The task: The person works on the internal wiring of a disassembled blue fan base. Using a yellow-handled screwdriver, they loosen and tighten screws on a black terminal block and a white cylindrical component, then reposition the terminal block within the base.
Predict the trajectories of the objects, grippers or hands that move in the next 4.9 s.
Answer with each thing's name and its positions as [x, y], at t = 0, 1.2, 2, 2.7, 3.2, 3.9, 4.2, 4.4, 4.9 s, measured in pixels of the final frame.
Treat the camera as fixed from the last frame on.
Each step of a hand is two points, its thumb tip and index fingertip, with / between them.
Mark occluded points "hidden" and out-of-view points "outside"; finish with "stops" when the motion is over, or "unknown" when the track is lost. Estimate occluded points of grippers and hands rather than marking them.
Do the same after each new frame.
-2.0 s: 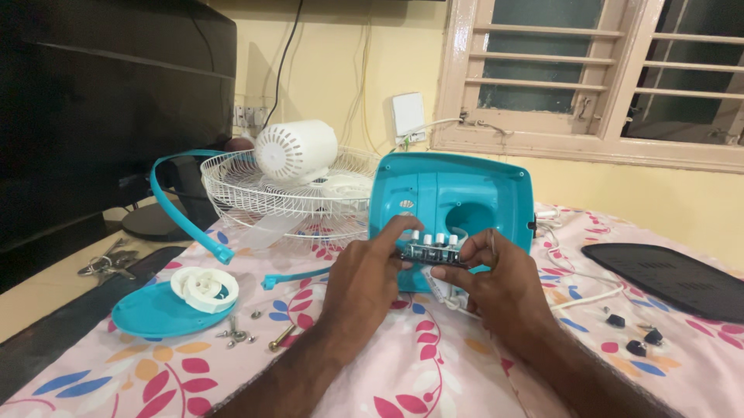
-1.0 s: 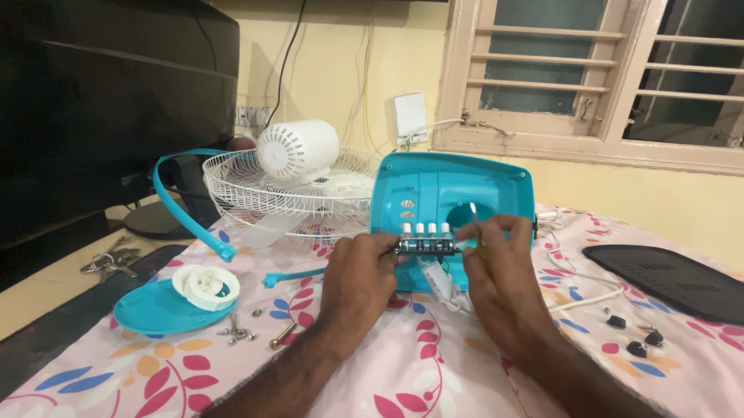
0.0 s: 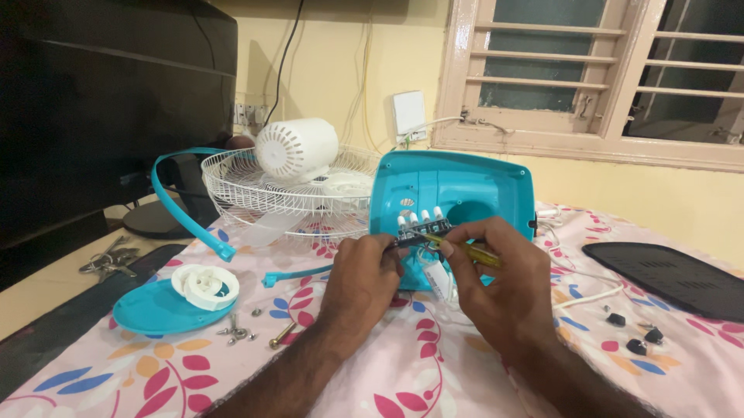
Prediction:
black switch block with white buttons: [423, 231] [431, 249] [427, 238] [445, 255] [431, 241] [433, 247] [436, 253] [438, 252] [428, 240]
yellow-handled screwdriver: [477, 254] [450, 236] [468, 224] [469, 235] [482, 227] [475, 232] [471, 238] [472, 236] [485, 227]
left hand: [390, 252]/[399, 255] [396, 260]/[407, 261] [389, 257]/[397, 252] [408, 280]/[413, 272] [391, 261]/[400, 258] [393, 264]/[406, 262] [396, 273]/[403, 264] [398, 274]/[404, 268] [389, 258]/[400, 256]
right hand: [445, 247]/[453, 237] [463, 223]/[461, 200] [481, 216]/[485, 204] [475, 212]/[473, 182] [499, 209]/[500, 192] [484, 217]/[485, 197] [481, 221]/[482, 185] [483, 212]/[483, 179] [503, 209]/[499, 194]

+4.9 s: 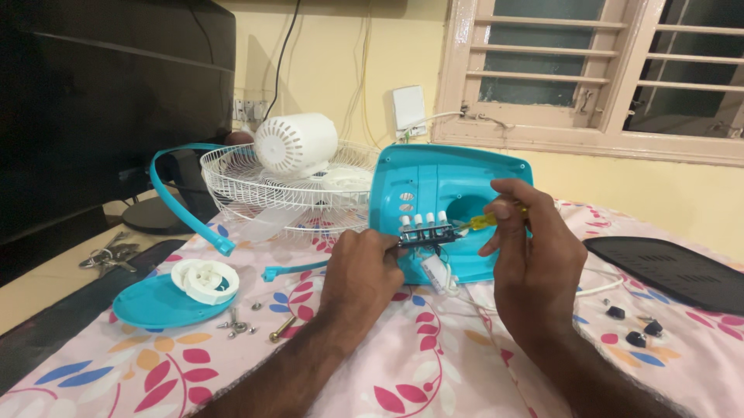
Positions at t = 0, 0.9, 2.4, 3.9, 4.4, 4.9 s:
yellow-handled screwdriver: [484, 221] [492, 220] [514, 234] [494, 252] [490, 255] [487, 249]
left hand: [388, 253]/[399, 252] [387, 258]/[399, 253] [405, 246]/[413, 252] [386, 260]/[403, 248] [388, 264]/[403, 248] [394, 250]/[406, 246]
right hand: [502, 203]/[497, 188] [471, 222]/[492, 190] [474, 224]/[491, 208] [465, 264]/[454, 224] [464, 267]/[454, 229] [457, 270]/[447, 227]

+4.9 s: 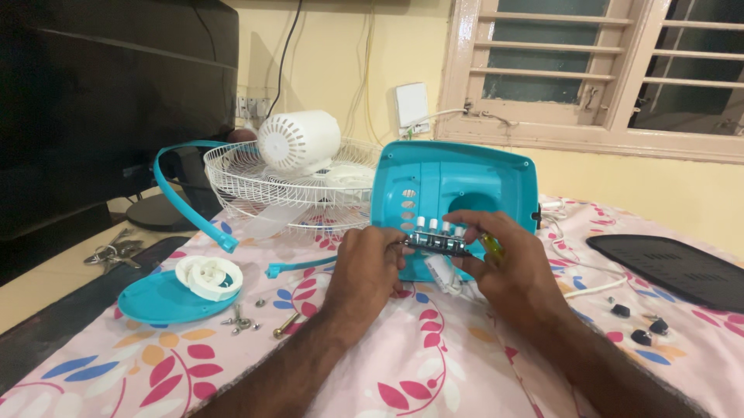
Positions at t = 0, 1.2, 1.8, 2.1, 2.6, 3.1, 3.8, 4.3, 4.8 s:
yellow-handled screwdriver: [491, 245] [479, 246] [502, 239] [508, 238] [511, 236] [496, 246] [490, 249] [484, 255] [478, 254]
left hand: [397, 246]/[410, 242] [397, 254]/[404, 252] [394, 246]/[408, 249] [397, 251]/[412, 203] [397, 248]/[416, 205] [393, 239]/[398, 238] [390, 244]/[395, 239] [390, 241]/[397, 237] [395, 245]/[398, 244]
right hand: [460, 266]/[451, 223] [460, 267]/[441, 224] [469, 253]/[470, 229] [471, 252]/[474, 239] [474, 255]/[474, 222] [486, 272]/[456, 226] [467, 258]/[455, 222] [452, 270]/[449, 210] [446, 258]/[444, 223]

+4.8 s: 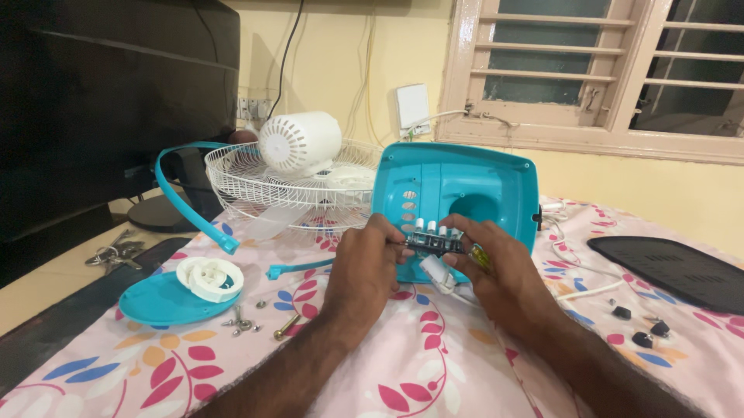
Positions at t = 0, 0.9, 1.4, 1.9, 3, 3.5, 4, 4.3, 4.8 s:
yellow-handled screwdriver: [479, 255] [491, 247] [487, 250] [506, 243] [486, 255] [483, 256] [479, 261] [481, 258] [489, 251]
left hand: [396, 245]/[399, 245] [402, 260]/[428, 221] [389, 262]/[429, 224] [398, 250]/[411, 215] [392, 254]/[412, 213] [393, 251]/[411, 217] [395, 257]/[419, 221] [399, 261]/[418, 219] [412, 270]/[427, 225]
right hand: [447, 259]/[445, 224] [452, 257]/[468, 213] [448, 261]/[462, 218] [458, 256]/[471, 248] [445, 266]/[454, 236] [441, 267]/[449, 214] [443, 262]/[446, 227] [443, 264]/[444, 224] [439, 265]/[466, 240]

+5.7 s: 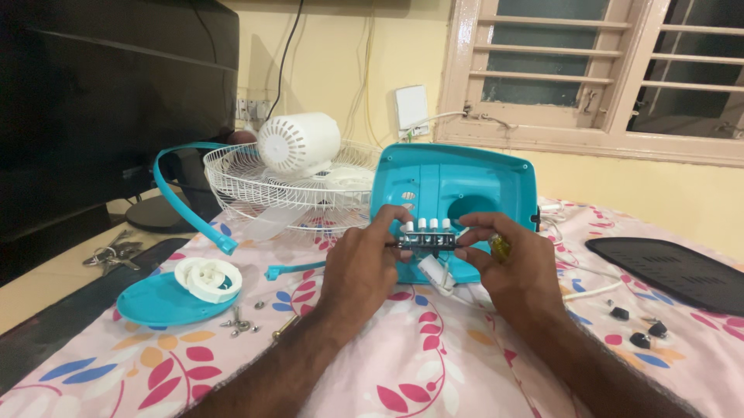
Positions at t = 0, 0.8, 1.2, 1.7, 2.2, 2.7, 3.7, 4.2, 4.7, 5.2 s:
black switch block with white buttons: [427, 240] [435, 233] [425, 220] [431, 242] [470, 208] [467, 194] [407, 214] [398, 209] stops
yellow-handled screwdriver: [500, 246] [510, 243] [507, 250] [484, 265] [516, 239] [520, 228] [454, 201] [446, 189] [444, 184] [439, 188]
white cylindrical capacitor: [432, 271] [436, 270] [433, 276] [432, 277] [446, 271] [441, 260] [445, 260] [436, 261] stops
left hand: [392, 251]/[407, 218] [411, 243]/[399, 237] [401, 231]/[393, 234] [396, 235]/[400, 236] [432, 254]/[420, 229] [429, 270]/[413, 241] [386, 232]/[388, 227] [382, 232]/[384, 227] [390, 229]/[386, 214] [384, 230]/[380, 220]
right hand: [465, 255]/[466, 222] [473, 241]/[475, 220] [469, 244]/[481, 223] [448, 262]/[455, 237] [483, 226]/[492, 226] [483, 213]/[496, 213] [418, 206]/[418, 183] [408, 195]/[415, 178] [412, 190]/[413, 177] [412, 198]/[412, 183]

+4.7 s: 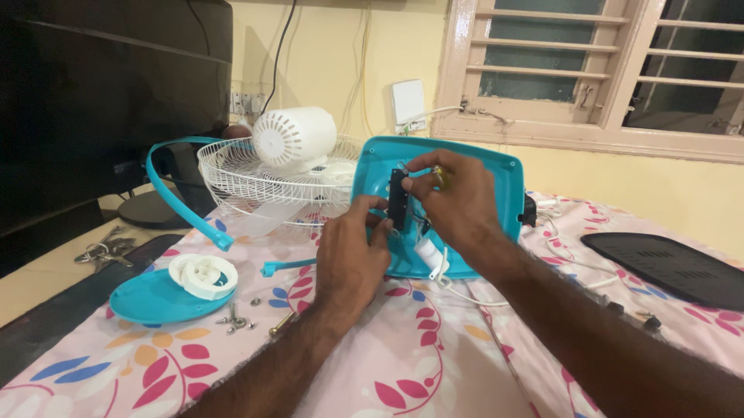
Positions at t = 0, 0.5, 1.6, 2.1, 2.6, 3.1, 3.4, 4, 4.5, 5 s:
yellow-handled screwdriver: [442, 176] [436, 181] [499, 209] [489, 236] [455, 270] [484, 253] [481, 244] [505, 236] [490, 247] [450, 264]
left hand: [387, 223]/[383, 207] [381, 224]/[377, 214] [380, 232]/[376, 200] [381, 231]/[395, 194] stops
right hand: [409, 183]/[411, 170] [409, 191]/[409, 176] [463, 211]/[470, 205] [467, 243]/[474, 213] [429, 278]/[456, 244] [457, 251]/[470, 242] [467, 241]/[468, 237] [479, 221]/[486, 222] [481, 258]/[476, 249] [422, 278]/[445, 250]

